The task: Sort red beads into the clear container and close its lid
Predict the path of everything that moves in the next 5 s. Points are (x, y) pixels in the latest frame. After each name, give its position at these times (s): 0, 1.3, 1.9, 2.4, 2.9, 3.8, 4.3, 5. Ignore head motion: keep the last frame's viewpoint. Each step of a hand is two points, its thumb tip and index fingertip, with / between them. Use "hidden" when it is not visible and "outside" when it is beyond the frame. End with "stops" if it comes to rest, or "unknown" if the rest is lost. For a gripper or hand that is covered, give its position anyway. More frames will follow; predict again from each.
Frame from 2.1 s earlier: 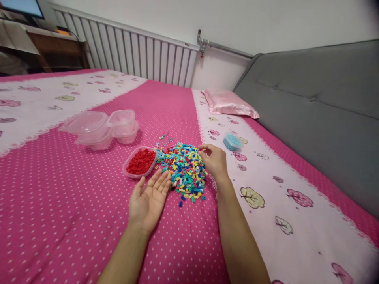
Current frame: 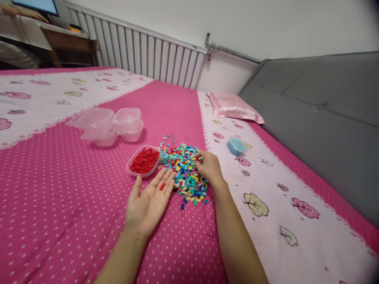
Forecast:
right hand: (199, 162)/(195, 158) (201, 169)/(198, 166) (187, 162)/(184, 160) (176, 165)/(171, 160) (187, 164)/(183, 159) (182, 169)/(177, 165) (185, 164)/(180, 162) (173, 171)/(164, 165)

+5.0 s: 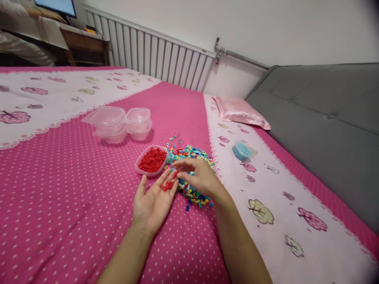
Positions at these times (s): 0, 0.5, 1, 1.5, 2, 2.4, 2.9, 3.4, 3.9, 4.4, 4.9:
handful of red beads: (168, 185) (166, 185) (166, 185) (166, 185) (166, 185) (167, 184) (166, 185) (166, 185) (166, 184) (162, 177) hidden
left hand: (150, 175)/(168, 169) (149, 175)/(169, 171) (148, 175)/(168, 171) (148, 175)/(168, 171) (148, 175)/(168, 171) (148, 175)/(168, 170) (147, 175)/(168, 171) (147, 176)/(167, 171) (147, 176)/(167, 170) (160, 171)/(163, 161) (162, 152)/(167, 147)
right hand: (181, 171)/(173, 164) (176, 171)/(171, 163) (185, 170)/(177, 162) (186, 168)/(179, 166) (185, 167)/(178, 163) (184, 167)/(176, 160) (176, 171)/(171, 167) (179, 167)/(174, 167) (175, 174)/(167, 168) (186, 163)/(180, 157) (194, 161)/(189, 155)

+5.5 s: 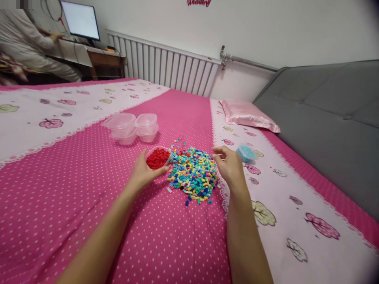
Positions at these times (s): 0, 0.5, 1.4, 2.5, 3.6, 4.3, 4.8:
clear plastic container of red beads: (158, 159) (157, 160) (161, 187) (156, 179) (159, 180) stops
clear plastic lid: hidden hidden (243, 155) (217, 180) (201, 167) (196, 169) (196, 169)
left hand: (167, 165)/(148, 147) (164, 168)/(147, 153) (160, 200)/(153, 170) (164, 194)/(142, 164) (162, 201)/(150, 161) (162, 197)/(148, 164) (160, 194)/(149, 164)
right hand: (212, 154)/(209, 150) (179, 168)/(176, 161) (223, 158)/(223, 153) (232, 172)/(233, 167) (200, 170)/(196, 159) (139, 206)/(156, 178) (126, 218)/(145, 181)

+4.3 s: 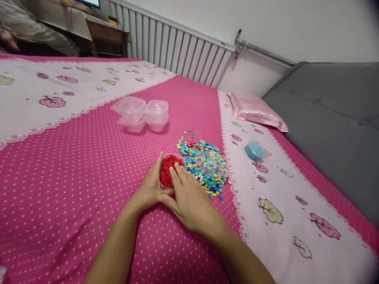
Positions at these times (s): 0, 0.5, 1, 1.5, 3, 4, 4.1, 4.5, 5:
clear plastic lid: (213, 163) (213, 163) (213, 163) (209, 162) (188, 157) (169, 171) (171, 167) stops
left hand: (177, 189)/(161, 153) (174, 186)/(161, 154) (176, 188)/(162, 153) (176, 191)/(158, 151) (174, 189)/(161, 153) (155, 164)/(155, 178) (155, 164)/(154, 177) (163, 169)/(159, 173) (164, 169)/(159, 168)
right hand: (158, 197)/(171, 169) (146, 209)/(160, 171) (170, 184)/(176, 154) (197, 171)/(210, 151) (182, 164)/(188, 151) (180, 169)/(182, 163) (182, 168)/(184, 162) stops

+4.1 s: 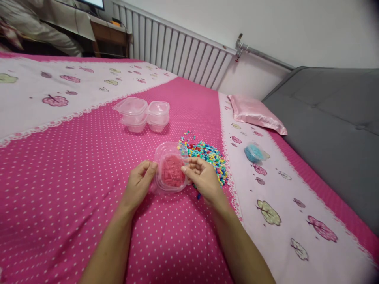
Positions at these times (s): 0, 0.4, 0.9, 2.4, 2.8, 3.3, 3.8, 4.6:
clear plastic container of red beads: (173, 172) (173, 172) (173, 172) (171, 174) (171, 174) (179, 184) (178, 186) (184, 191)
clear plastic lid: (171, 167) (174, 168) (173, 169) (171, 172) (171, 172) (179, 182) (178, 184) (184, 189)
left hand: (156, 163)/(155, 177) (163, 168)/(160, 173) (164, 169)/(159, 168) (163, 173)/(160, 162) (162, 177)/(159, 172) (171, 190)/(167, 193) (166, 174)/(159, 180) (172, 182)/(162, 185)
right hand: (182, 168)/(184, 162) (185, 166)/(184, 162) (184, 167)/(182, 162) (179, 176)/(178, 160) (180, 171)/(180, 159) (185, 176)/(179, 169) (185, 176)/(177, 168) (184, 165)/(187, 173)

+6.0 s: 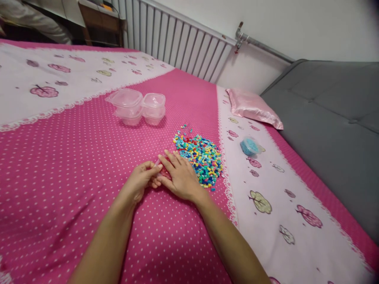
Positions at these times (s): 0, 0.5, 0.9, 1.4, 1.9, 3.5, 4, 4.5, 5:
clear plastic container of red beads: (168, 170) (170, 171) (170, 166) (172, 168) (170, 175) (177, 172) (175, 173) (176, 175) (176, 194)
clear plastic lid: (167, 168) (170, 168) (170, 164) (172, 166) (170, 173) (177, 169) (175, 171) (176, 174) (176, 193)
left hand: (166, 167)/(157, 172) (165, 165)/(157, 171) (156, 162)/(154, 167) (161, 164)/(152, 173) (161, 173)/(152, 171) (165, 159)/(172, 158) (163, 157)/(168, 165) (164, 158)/(170, 166) (173, 167)/(176, 173)
right hand: (157, 179)/(158, 157) (161, 182)/(164, 155) (175, 189)/(176, 150) (189, 192)/(182, 151) (181, 184)/(180, 169) (195, 151)/(189, 164) (188, 153)/(181, 166) (187, 152)/(179, 167) (171, 173)/(172, 182)

